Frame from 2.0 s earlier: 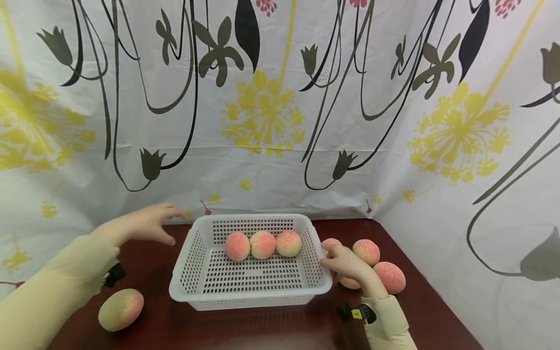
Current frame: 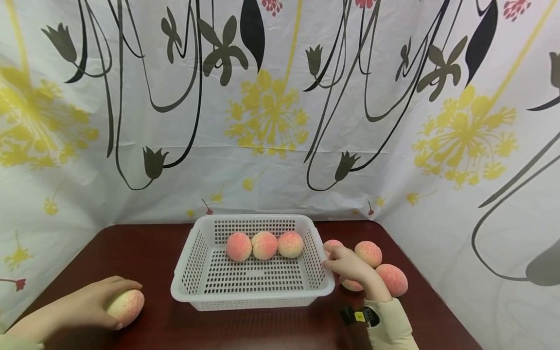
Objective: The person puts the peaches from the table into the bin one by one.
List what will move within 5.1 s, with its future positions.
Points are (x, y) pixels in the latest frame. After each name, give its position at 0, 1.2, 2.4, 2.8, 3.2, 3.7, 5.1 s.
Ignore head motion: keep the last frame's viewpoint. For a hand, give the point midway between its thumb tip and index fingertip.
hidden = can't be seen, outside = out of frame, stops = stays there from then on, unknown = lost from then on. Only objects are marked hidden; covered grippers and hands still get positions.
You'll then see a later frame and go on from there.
pale yellow peach with pink blush: (125, 307) (113, 283) (169, 239) (204, 236) (219, 248) (216, 254) (218, 258)
left hand: (137, 306) (125, 281) (180, 238) (214, 237) (226, 250) (225, 256) (223, 263)

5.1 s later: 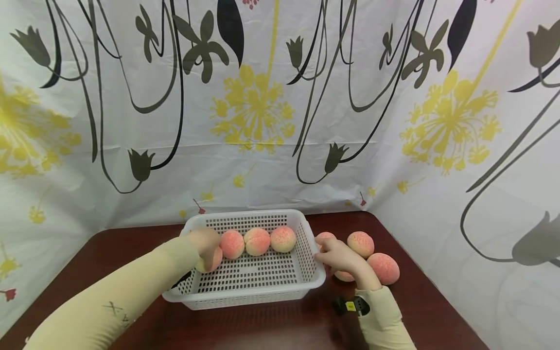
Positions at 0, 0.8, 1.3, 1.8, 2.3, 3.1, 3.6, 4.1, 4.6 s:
left hand: (215, 261) (220, 247) (188, 220) (178, 242) (184, 246) stops
right hand: (317, 249) (317, 247) (316, 250) (314, 249) (316, 249) (316, 251) (345, 224) (360, 233) (360, 237)

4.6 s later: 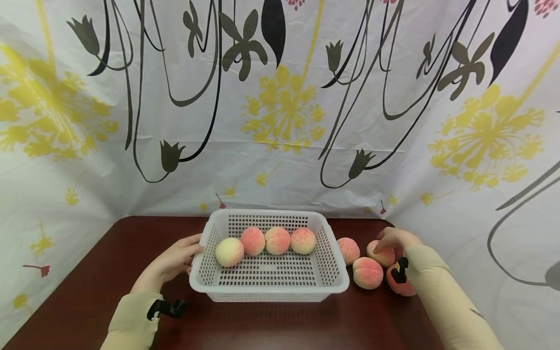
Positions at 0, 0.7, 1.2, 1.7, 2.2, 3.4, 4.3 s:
speckled pink and yellow peach: (381, 253) (380, 253) (380, 254) (384, 248) (389, 237) (356, 229) (321, 228)
right hand: (383, 245) (385, 247) (386, 248) (387, 242) (392, 231) (357, 226) (323, 221)

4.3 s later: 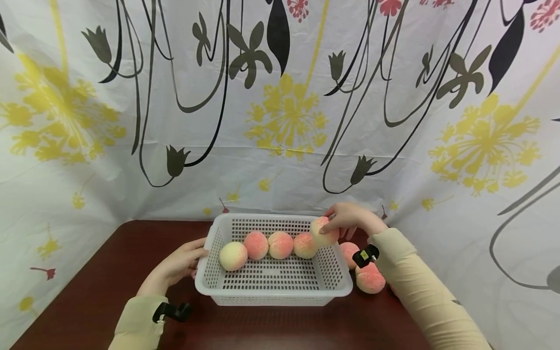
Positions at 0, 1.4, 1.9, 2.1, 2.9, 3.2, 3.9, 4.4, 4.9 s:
speckled pink and yellow peach: (325, 231) (277, 258) (263, 263) (256, 268) (241, 274) (238, 276) (232, 278) stops
right hand: (326, 225) (280, 252) (266, 258) (259, 263) (244, 271) (239, 273) (234, 276) stops

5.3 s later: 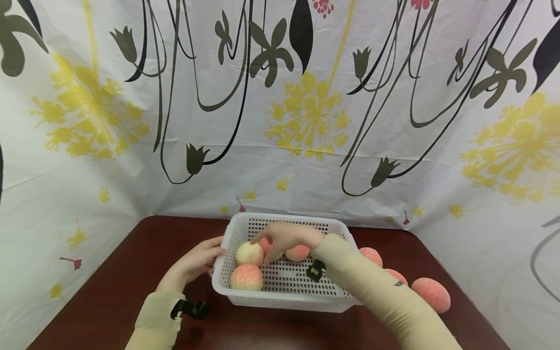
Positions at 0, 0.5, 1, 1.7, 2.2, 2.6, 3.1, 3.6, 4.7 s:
pink peach: (369, 259) (369, 259) (369, 259) (371, 261) (371, 260) (371, 260) (368, 257) (371, 252) (378, 234)
right hand: (264, 253) (338, 218) (369, 243) (368, 256) (369, 257) (368, 256) (366, 253) (368, 248) (375, 228)

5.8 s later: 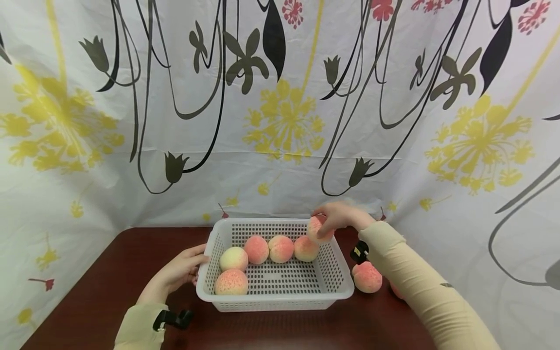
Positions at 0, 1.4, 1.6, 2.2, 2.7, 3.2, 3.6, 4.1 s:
pink peach: (320, 229) (268, 266) (265, 268) (260, 271) stops
right hand: (319, 225) (267, 264) (264, 266) (262, 271) (258, 270) (259, 271) (259, 272) (266, 263)

